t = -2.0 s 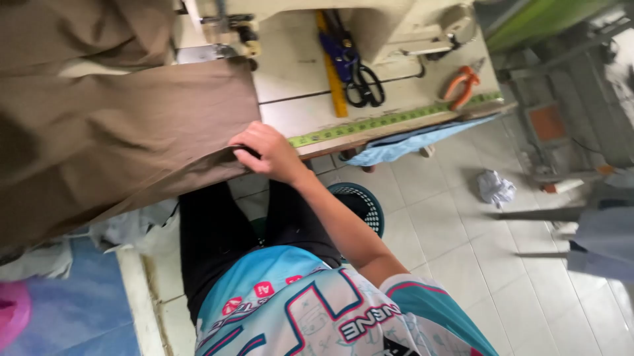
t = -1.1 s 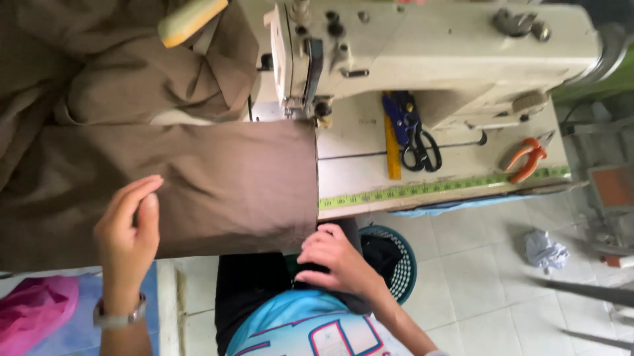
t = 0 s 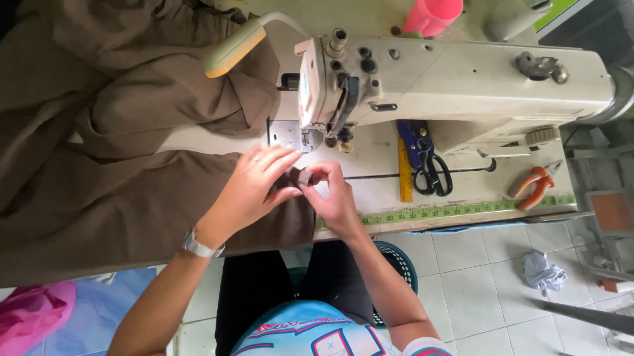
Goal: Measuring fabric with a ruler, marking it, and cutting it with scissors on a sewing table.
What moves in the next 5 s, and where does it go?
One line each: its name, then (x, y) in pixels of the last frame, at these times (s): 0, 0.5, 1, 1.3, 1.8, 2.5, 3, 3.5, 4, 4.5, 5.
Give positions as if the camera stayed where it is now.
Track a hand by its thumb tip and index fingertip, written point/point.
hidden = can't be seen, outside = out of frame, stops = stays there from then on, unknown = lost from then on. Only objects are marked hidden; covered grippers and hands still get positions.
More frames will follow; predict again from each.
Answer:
brown trousers: (139, 158) (152, 177) (34, 216) (101, 171) (149, 161) (118, 150) (139, 167) (105, 144) (115, 162) (113, 165) (103, 217)
left hand: (298, 190)/(298, 161) (105, 128)/(81, 119) unknown
right hand: (299, 185)/(312, 169) (284, 234)/(276, 232) outside (285, 286)/(287, 280) (325, 249)/(329, 243) (242, 184)/(257, 148) (210, 200)/(213, 162) (208, 152)/(207, 120) (262, 244)/(257, 218) (264, 244)/(251, 242) (317, 233)/(314, 224)

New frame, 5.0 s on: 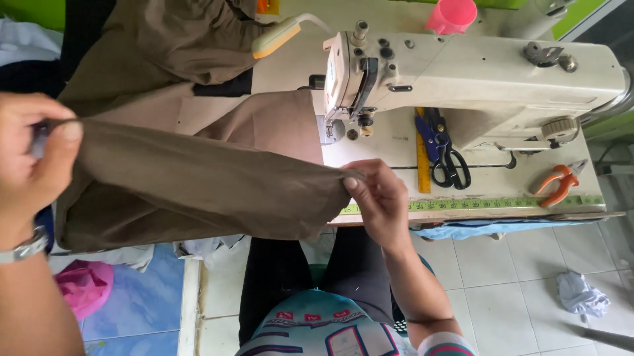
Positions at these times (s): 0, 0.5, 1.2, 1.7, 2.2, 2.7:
brown trousers: (183, 148) (170, 131) (193, 121) (198, 126) (202, 138) (198, 128)
left hand: (79, 125)/(71, 113) (216, 162)/(221, 149) (255, 82)/(254, 86) (304, 91)/(301, 93) (303, 95)/(300, 87) (272, 89)/(279, 79)
right hand: (347, 176)/(345, 171) (300, 162)/(303, 155) (299, 235)/(302, 222) (320, 210)/(316, 207) (325, 208)/(320, 199) (323, 218)/(329, 209)

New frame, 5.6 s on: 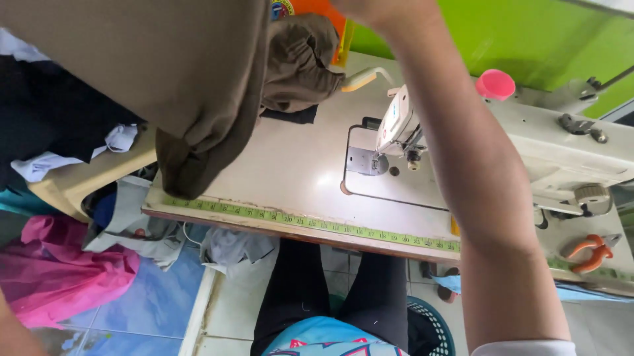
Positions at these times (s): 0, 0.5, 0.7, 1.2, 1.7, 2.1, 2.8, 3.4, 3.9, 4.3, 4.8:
brown trousers: (188, 74) (171, 101) (211, 122) (252, 142) (250, 165) (247, 161) (249, 162) (257, 150) (245, 150) (247, 156) (249, 155)
right hand: (199, 103)/(180, 86) (195, 84)/(181, 81) (111, 201)/(96, 189) (354, 223)/(349, 220) (379, 212)/(376, 202) (317, 195)/(318, 174) (323, 193)/(327, 170) (326, 197)/(325, 177) (324, 144)/(329, 133) (329, 154)/(339, 139) (325, 164)/(338, 147)

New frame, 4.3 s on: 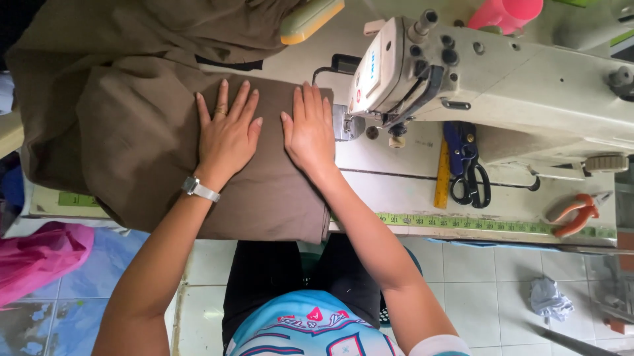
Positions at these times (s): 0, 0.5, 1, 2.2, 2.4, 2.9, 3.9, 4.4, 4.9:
brown trousers: (168, 119) (169, 117) (178, 123) (175, 116) (176, 115) (181, 112) (195, 104) stops
left hand: (261, 119)/(256, 93) (260, 117)/(256, 90) (314, 148)/(319, 134) (333, 183)/(326, 177) (336, 183)/(325, 178) (331, 182)/(337, 177) (342, 197)/(346, 168) (336, 125)/(340, 106) (337, 125)/(339, 103)
right hand: (284, 113)/(297, 90) (279, 130)/(296, 103) (327, 244)/(321, 237) (330, 229)/(330, 230) (354, 229)/(357, 222) (341, 239)/(333, 234) (286, 282)/(285, 269) (293, 306)/(294, 296) (329, 247)/(326, 226)

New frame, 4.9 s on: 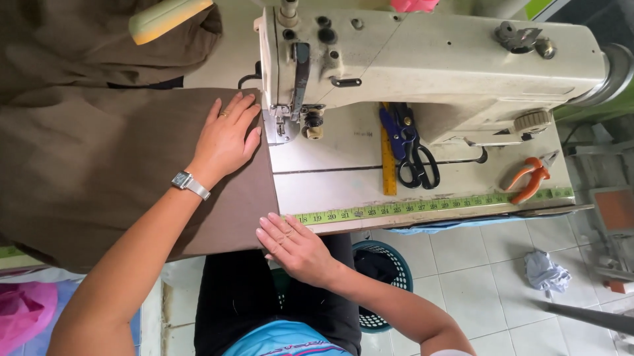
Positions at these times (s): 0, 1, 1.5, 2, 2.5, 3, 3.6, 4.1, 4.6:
yellow ruler: (387, 154) (387, 154) (391, 140) (366, 162) (291, 227) (286, 225) (285, 222) stops
blue thread snips: (394, 133) (362, 131) (363, 120) stops
left hand: (259, 128)/(257, 106) (249, 280)/(248, 264) (258, 263)/(247, 256) (257, 270)/(252, 277) (175, 265)/(187, 258) (181, 254)/(195, 250) (188, 244)/(204, 249) (194, 240)/(206, 246) (208, 266)/(217, 274)
right hand: (263, 254)/(255, 232) (360, 140)/(369, 127) (387, 127)/(390, 131) (394, 207)/(392, 183) (303, 237)/(291, 222) (298, 235)/(288, 221) (298, 229)/(287, 216) stops

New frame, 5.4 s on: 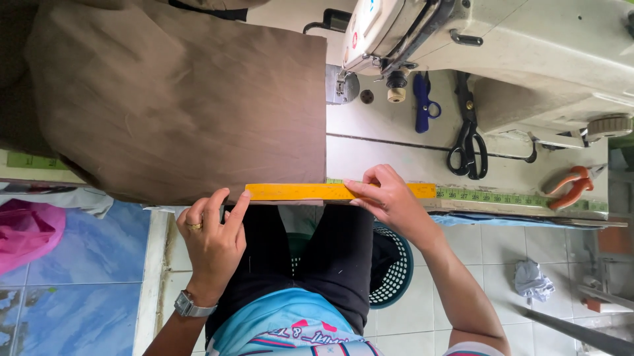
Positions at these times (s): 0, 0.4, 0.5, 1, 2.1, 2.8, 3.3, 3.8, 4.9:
purple marking pencil: hidden hidden hidden hidden hidden (347, 182) (351, 182) (335, 209) (347, 196)
right hand: (351, 202)/(344, 188) (351, 200)/(341, 186) (351, 200)/(341, 185) (350, 200)/(341, 186) (455, 70)/(446, 65) (359, 177)/(362, 174) (350, 189)/(346, 181) (332, 202)/(320, 194) (334, 203)/(320, 193)

